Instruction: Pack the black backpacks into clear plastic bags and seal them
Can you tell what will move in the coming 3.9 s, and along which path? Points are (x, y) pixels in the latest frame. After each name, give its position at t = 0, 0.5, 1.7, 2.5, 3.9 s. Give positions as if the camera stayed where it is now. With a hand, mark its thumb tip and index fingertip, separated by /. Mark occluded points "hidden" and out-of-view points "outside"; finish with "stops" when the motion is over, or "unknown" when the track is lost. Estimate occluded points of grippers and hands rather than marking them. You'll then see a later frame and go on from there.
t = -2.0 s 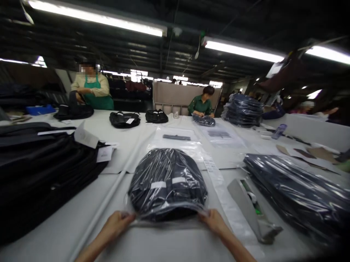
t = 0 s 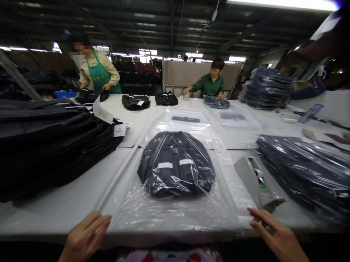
black backpack in clear plastic bag: (176, 166) (176, 164) (173, 161) stops
left hand: (112, 221)/(118, 212) (163, 196)/(172, 193) (159, 202)/(168, 198) (161, 200)/(162, 197) (163, 210)/(168, 200)
right hand: (246, 220)/(244, 207) (194, 190)/(192, 192) (192, 196)/(188, 196) (188, 188)/(187, 190) (194, 212)/(191, 203)

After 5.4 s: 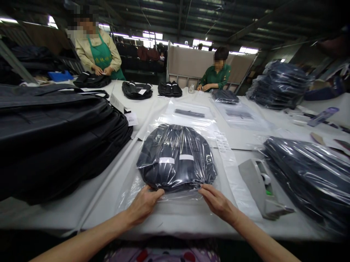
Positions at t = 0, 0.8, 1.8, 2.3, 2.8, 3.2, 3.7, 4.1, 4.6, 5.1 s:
left hand: (158, 196)/(162, 198) (166, 173)/(161, 186) (168, 171)/(163, 184) (168, 171)/(163, 183) (168, 171)/(163, 183) (169, 172)/(162, 184) (171, 168)/(163, 184) (137, 182)/(145, 163) (129, 169)/(131, 179) (144, 172)/(143, 176)
right hand: (206, 196)/(198, 192) (203, 173)/(201, 181) (218, 163)/(210, 169) (220, 176)/(217, 176) (217, 170)/(218, 176) (199, 167)/(193, 163) (166, 179)/(165, 178) (168, 175)/(171, 179) (170, 169)/(170, 173) (168, 167)/(171, 170)

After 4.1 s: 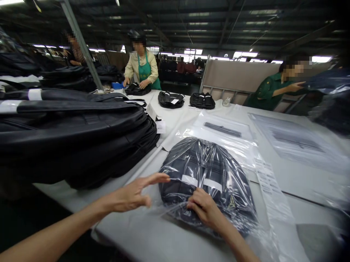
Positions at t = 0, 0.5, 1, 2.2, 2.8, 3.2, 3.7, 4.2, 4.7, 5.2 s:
black backpack in clear plastic bag: (205, 183) (203, 182) (203, 178) (202, 177) (200, 174) (201, 175) (201, 175) (197, 175) (198, 177) (201, 177)
piece of clear tape: hidden hidden hidden hidden outside outside outside (220, 200) (215, 199) (215, 194)
left hand: (154, 210)/(166, 182) (148, 182)/(148, 193) (163, 195)/(161, 197) (205, 221)/(222, 215) (209, 220)/(222, 215) (210, 220)/(222, 214) (204, 221)/(221, 216) (206, 223)/(220, 216) (206, 222)/(220, 216) (208, 224)/(220, 216)
right hand: (189, 203)/(190, 209) (191, 197)/(191, 202) (190, 192)/(192, 197) outside/(347, 220) outside outside outside (226, 206)/(225, 209) (220, 203)/(222, 203) (223, 178)/(219, 188)

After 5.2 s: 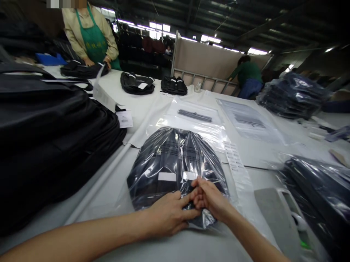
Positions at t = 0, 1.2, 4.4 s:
left hand: (189, 226)/(201, 213) (125, 202)/(115, 185) (154, 218)/(160, 202)
right hand: (201, 172)/(198, 182) (166, 199)/(171, 188) (211, 226)/(209, 228)

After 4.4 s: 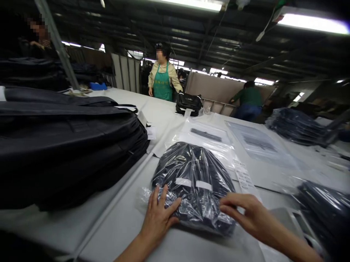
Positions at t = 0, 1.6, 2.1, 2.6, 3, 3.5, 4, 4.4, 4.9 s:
black backpack in clear plastic bag: (193, 185) (189, 176) (179, 182) (167, 191) (169, 195) (172, 189) (168, 168) stops
strip of white barcode labels: (244, 179) (244, 179) (244, 179) (244, 179) (244, 179) (244, 179) (244, 179) (248, 174) (246, 171)
right hand: (224, 211)/(223, 216) (231, 184)/(230, 181) unknown

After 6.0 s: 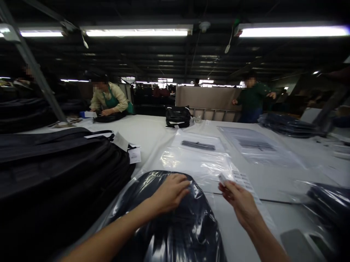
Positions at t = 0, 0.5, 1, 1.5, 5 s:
black backpack in clear plastic bag: (164, 218) (170, 217) (169, 216) (174, 217) hidden
small white barcode sticker: (223, 179) (165, 189) (165, 191) (165, 192) hidden
left hand: (191, 196)/(196, 188) (165, 240)/(175, 216) (164, 239)/(174, 216) (163, 215)/(166, 196) unknown
right hand: (224, 182)/(223, 183) (165, 188)/(167, 193) (168, 190)/(170, 197) (170, 190)/(174, 188) unknown

